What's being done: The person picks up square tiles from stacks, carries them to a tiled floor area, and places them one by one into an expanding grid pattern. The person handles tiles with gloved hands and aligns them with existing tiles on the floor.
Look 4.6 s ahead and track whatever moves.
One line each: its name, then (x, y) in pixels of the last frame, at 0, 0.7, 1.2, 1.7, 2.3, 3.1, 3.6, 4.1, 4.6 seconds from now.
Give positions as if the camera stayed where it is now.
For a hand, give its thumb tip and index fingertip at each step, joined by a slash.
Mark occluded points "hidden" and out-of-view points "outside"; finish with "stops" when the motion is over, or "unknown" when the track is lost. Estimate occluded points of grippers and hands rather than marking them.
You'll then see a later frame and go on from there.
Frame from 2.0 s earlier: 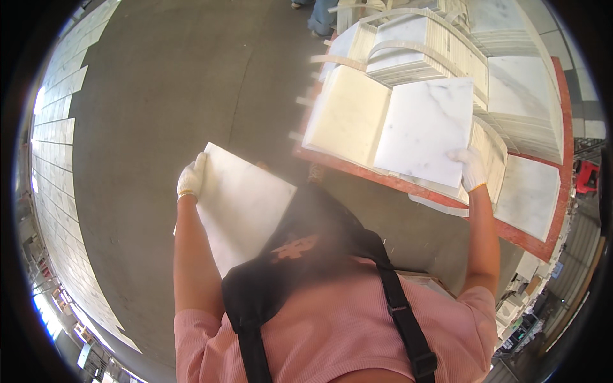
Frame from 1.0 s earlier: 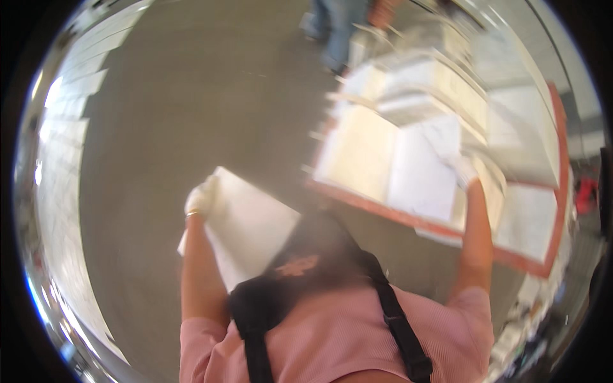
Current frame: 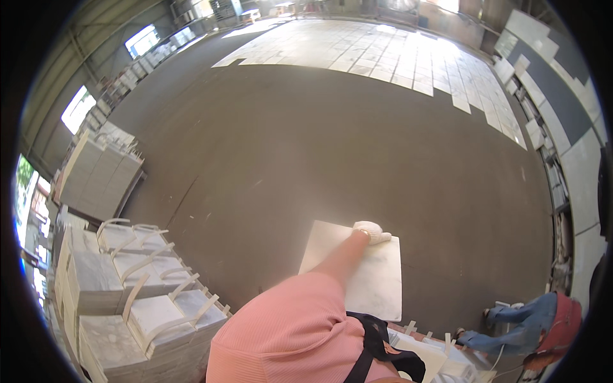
white marble tile with thin veins: hidden hidden (420, 376) (401, 289) (383, 206) (317, 107) (288, 89) (264, 71) (270, 71)
white marble tile with gray smudges: (364, 273) (360, 272) (340, 263) (302, 212) (271, 177) (231, 134) (207, 116) (205, 98) (200, 83)
left hand: (390, 235)/(377, 237) (381, 233)/(371, 234) (362, 221)/(351, 222) (307, 170)/(300, 178) (259, 149)/(256, 163) (217, 116)/(216, 128) (199, 103)/(200, 113) (195, 89)/(194, 99) (192, 78)/(190, 86)
right hand: (442, 355)/(446, 351) outside outside (397, 307)/(400, 308) (387, 222)/(390, 223) (324, 105)/(326, 106) (291, 85)/(294, 87) (268, 66)/(270, 68) (267, 75)/(269, 76)

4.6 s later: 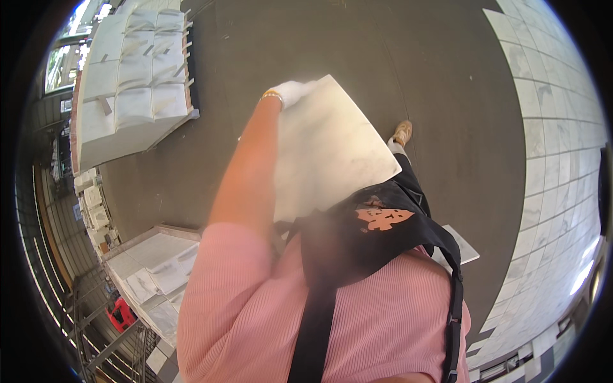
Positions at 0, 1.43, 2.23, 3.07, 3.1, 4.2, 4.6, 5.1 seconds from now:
white marble tile with thin veins: (458, 249) (457, 19) outside outside outside outside stops
white marble tile with gray smudges: (324, 148) outside outside hidden hidden hidden hidden hidden
left hand: (315, 85)/(303, 92) outside outside unknown
right hand: (438, 261)/(439, 262) (461, 37)/(464, 41) outside outside outside outside stops

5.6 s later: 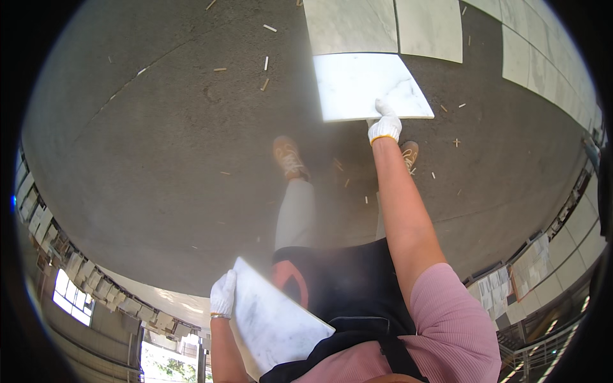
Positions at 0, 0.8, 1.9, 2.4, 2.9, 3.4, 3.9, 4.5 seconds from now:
white marble tile with thin veins: (370, 86) (360, 96) (358, 93) (360, 88) stops
white marble tile with gray smudges: (272, 322) (269, 323) (266, 320) (267, 320) (282, 315) (383, 310) (478, 293) (495, 277)
left hand: (231, 271)/(236, 277) (229, 273)/(231, 281) (229, 270)/(229, 280) (231, 270)/(231, 279) (250, 255)/(250, 263) (427, 246)/(391, 225) (458, 251)/(429, 216) (487, 252)/(467, 244)
right hand: (375, 102)/(381, 99) (362, 128)/(360, 127) (356, 127)/(352, 129) (354, 132)/(352, 137) (352, 246)/(358, 254) (437, 322)/(427, 321) (495, 319)/(499, 307) (504, 299)/(506, 280)

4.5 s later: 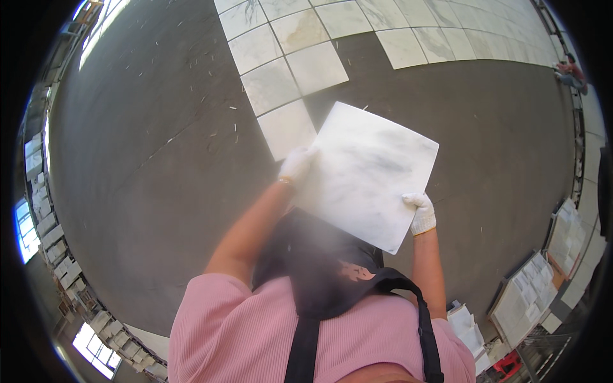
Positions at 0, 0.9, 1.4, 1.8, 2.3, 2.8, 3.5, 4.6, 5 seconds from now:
white marble tile with gray smudges: (366, 176) (405, 164) (455, 173) (454, 164) (432, 129) (410, 112) (398, 125) (396, 118) (384, 127)
left hand: (317, 150)/(315, 158) (352, 136)/(351, 139) (418, 146)/(410, 151) (402, 140)/(396, 140) (383, 143)/(379, 149) (389, 173)/(388, 171) (401, 160)/(398, 166) (403, 157)/(402, 163) (403, 155)/(402, 162)
right hand: (407, 199)/(401, 184) (443, 186)/(436, 174) (485, 191)/(474, 178) (465, 187)/(462, 179) (431, 149)/(430, 148) (409, 127)/(408, 126) (400, 151)/(398, 147) (397, 143)/(396, 142) (386, 157)/(386, 155)

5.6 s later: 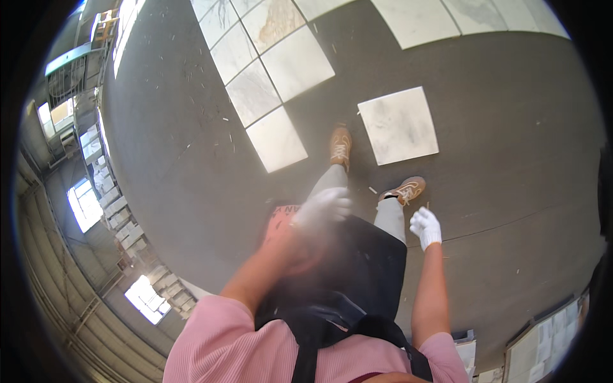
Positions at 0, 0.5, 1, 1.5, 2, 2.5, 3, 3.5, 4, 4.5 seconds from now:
left hand: (335, 195)/(346, 195) (268, 230)/(266, 230) (292, 158)/(297, 147) (441, 245)/(444, 232) (450, 263)/(441, 252) (544, 246)/(545, 242) (558, 269)/(558, 266) (585, 273)/(585, 271) unknown
right hand: (418, 215)/(421, 208) (453, 292)/(456, 284) (354, 299)/(355, 295) (399, 322)/(399, 318) (474, 341)/(474, 335) (455, 324)/(456, 320) (500, 329)/(501, 327) (506, 329)/(505, 326) (550, 322)/(549, 321) (572, 299)/(571, 298)

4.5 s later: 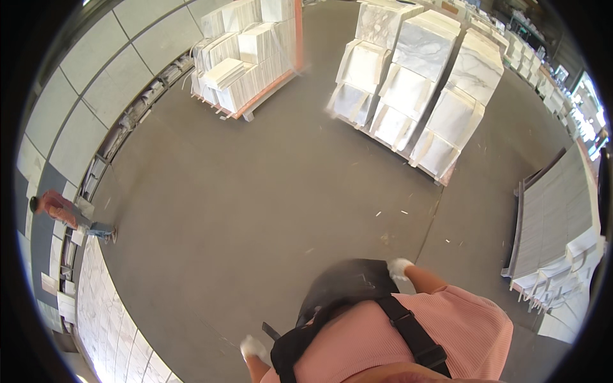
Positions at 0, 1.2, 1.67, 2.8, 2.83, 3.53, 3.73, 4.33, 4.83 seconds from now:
left hand: (257, 322)/(254, 323) (179, 163)/(180, 166) (214, 134)/(212, 135) outside/(255, 3) outside/(255, 2) (261, 1)/(262, 3) (258, 2)/(258, 3) (247, 8)/(247, 10) (253, 5)/(251, 7)
right hand: (393, 278)/(393, 277) (300, 170)/(301, 171) (296, 112)/(298, 112) (283, 8)/(285, 3) (283, 6)/(285, 2) (277, 5)/(276, 1) (275, 6)/(275, 2) (268, 11)/(266, 9) (273, 10)/(271, 8)

